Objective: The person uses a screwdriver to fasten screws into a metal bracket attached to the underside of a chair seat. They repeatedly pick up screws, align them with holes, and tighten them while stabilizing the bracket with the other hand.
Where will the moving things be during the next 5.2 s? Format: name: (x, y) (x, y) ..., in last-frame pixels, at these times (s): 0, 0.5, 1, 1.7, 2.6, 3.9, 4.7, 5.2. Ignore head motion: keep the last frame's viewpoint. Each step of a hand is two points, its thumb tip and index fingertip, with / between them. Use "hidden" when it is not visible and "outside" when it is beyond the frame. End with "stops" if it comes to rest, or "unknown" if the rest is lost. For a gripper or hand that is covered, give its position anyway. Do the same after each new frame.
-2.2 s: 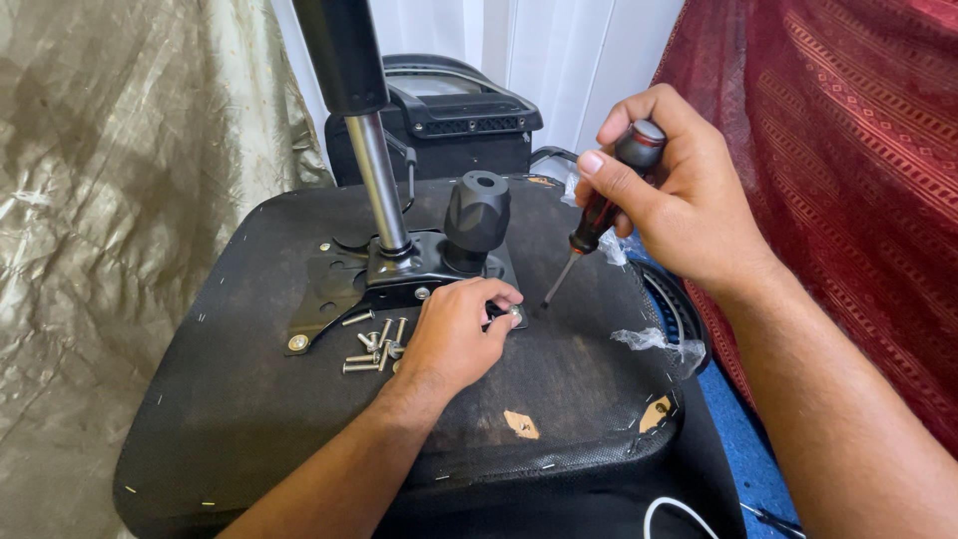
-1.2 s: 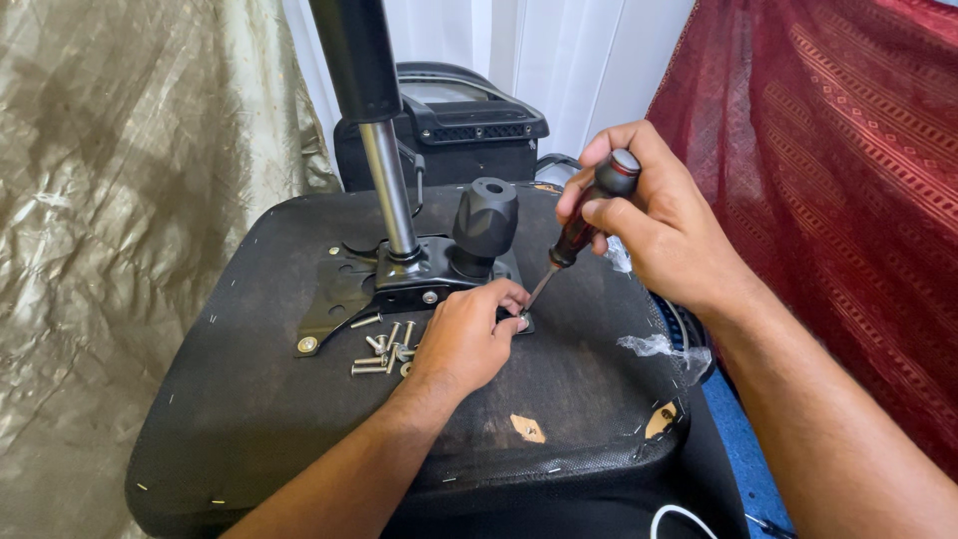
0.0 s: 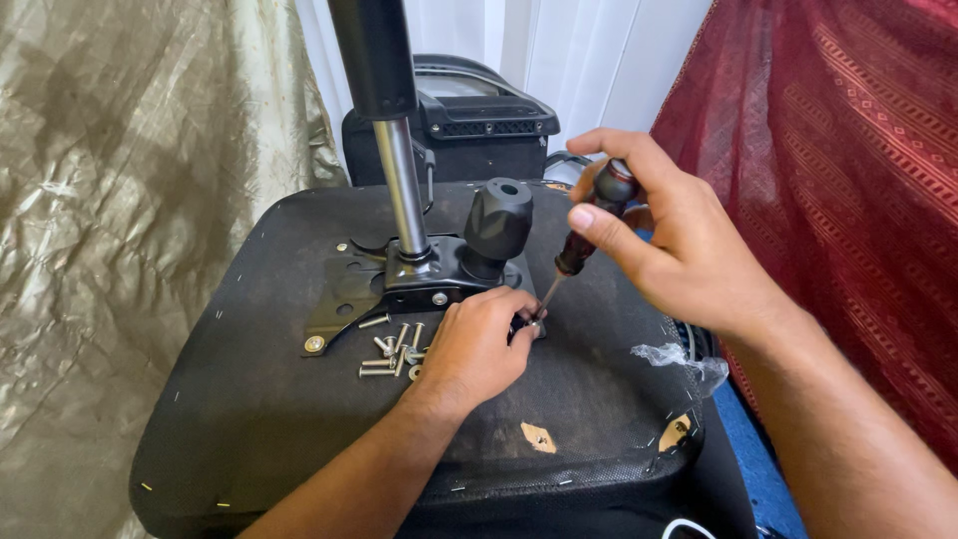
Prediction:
left hand: (536, 329)/(536, 314) (539, 334)/(535, 317) (542, 335)/(534, 328) (551, 322)/(565, 289) (550, 314)/(567, 300) (553, 306)/(560, 284) (549, 312)/(558, 304) (546, 311)/(560, 303)
right hand: (576, 217)/(573, 150) (586, 218)/(580, 156) (594, 216)/(584, 143) (598, 222)/(600, 166) (610, 210)/(593, 133) (589, 198)/(587, 152) (615, 195)/(604, 142) (608, 193)/(601, 139)

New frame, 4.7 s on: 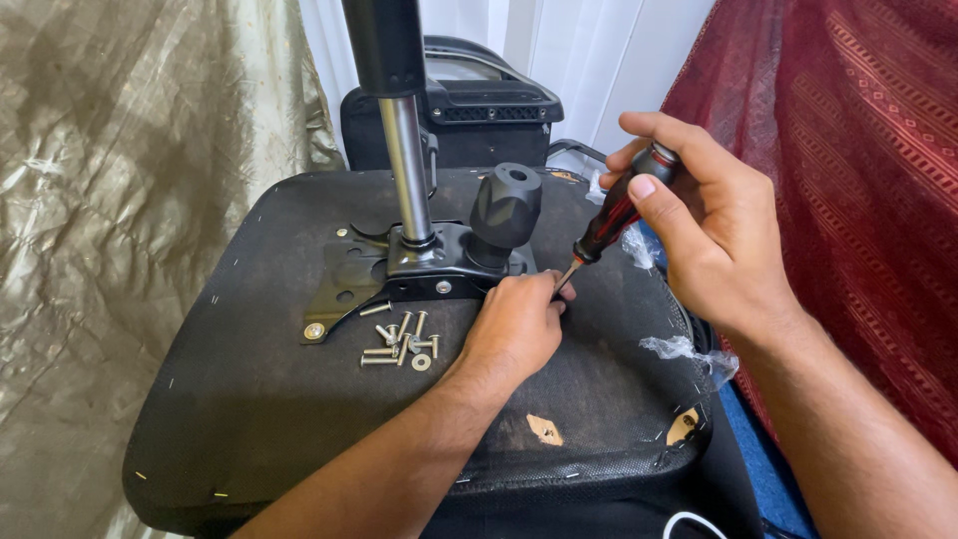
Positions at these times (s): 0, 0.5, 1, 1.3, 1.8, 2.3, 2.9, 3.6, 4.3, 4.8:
right hand: (639, 183)/(629, 127) (630, 180)/(624, 125) (601, 196)/(612, 135) (604, 198)/(606, 130) (604, 191)/(607, 134) (620, 192)/(613, 133) (632, 182)/(623, 126) (628, 191)/(627, 149) (614, 196)/(611, 125) (612, 195)/(617, 131)

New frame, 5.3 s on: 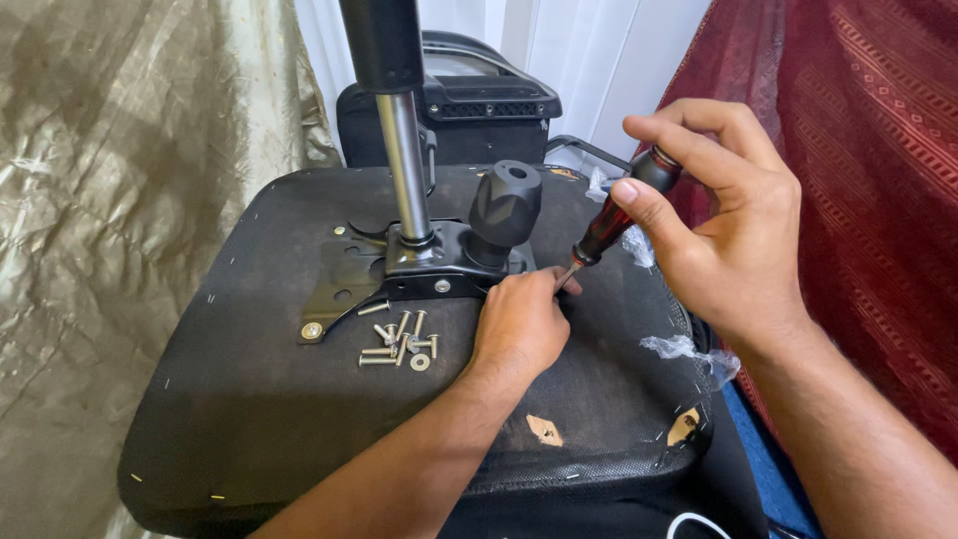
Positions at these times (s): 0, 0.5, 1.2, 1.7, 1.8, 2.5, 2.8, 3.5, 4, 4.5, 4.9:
right hand: (615, 182)/(628, 121) (613, 193)/(620, 137) (612, 208)/(620, 134) (618, 208)/(622, 145) (613, 206)/(616, 137) (630, 208)/(626, 130) (614, 206)/(617, 143) (608, 204)/(620, 140) (605, 207)/(614, 149) (606, 216)/(606, 144) (612, 208)/(604, 137)

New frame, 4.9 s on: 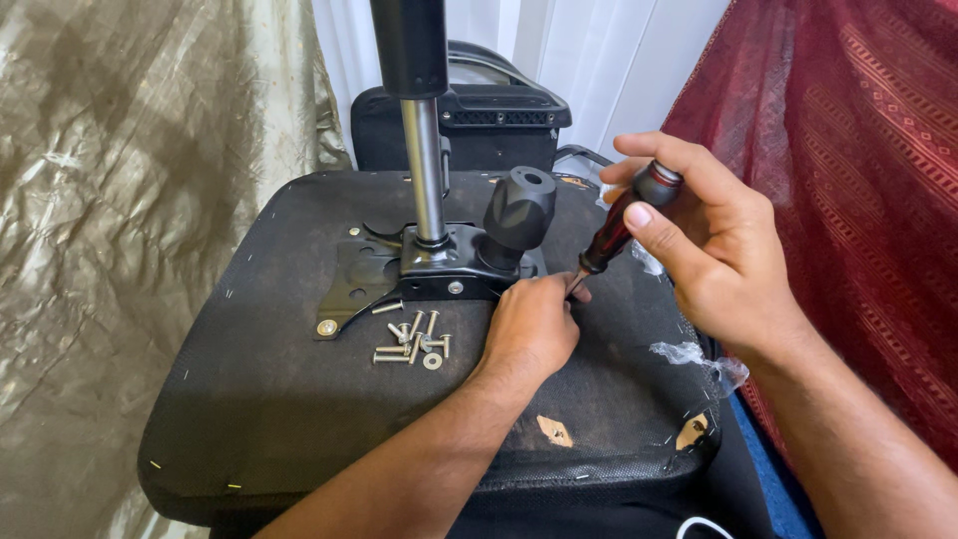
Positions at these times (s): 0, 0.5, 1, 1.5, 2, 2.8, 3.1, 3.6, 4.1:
right hand: (624, 211)/(618, 142) (611, 213)/(621, 149) (607, 219)/(626, 161) (618, 223)/(619, 157) (633, 220)/(630, 149) (610, 225)/(620, 151) (627, 219)/(629, 135) (624, 209)/(634, 138) (609, 214)/(626, 148)

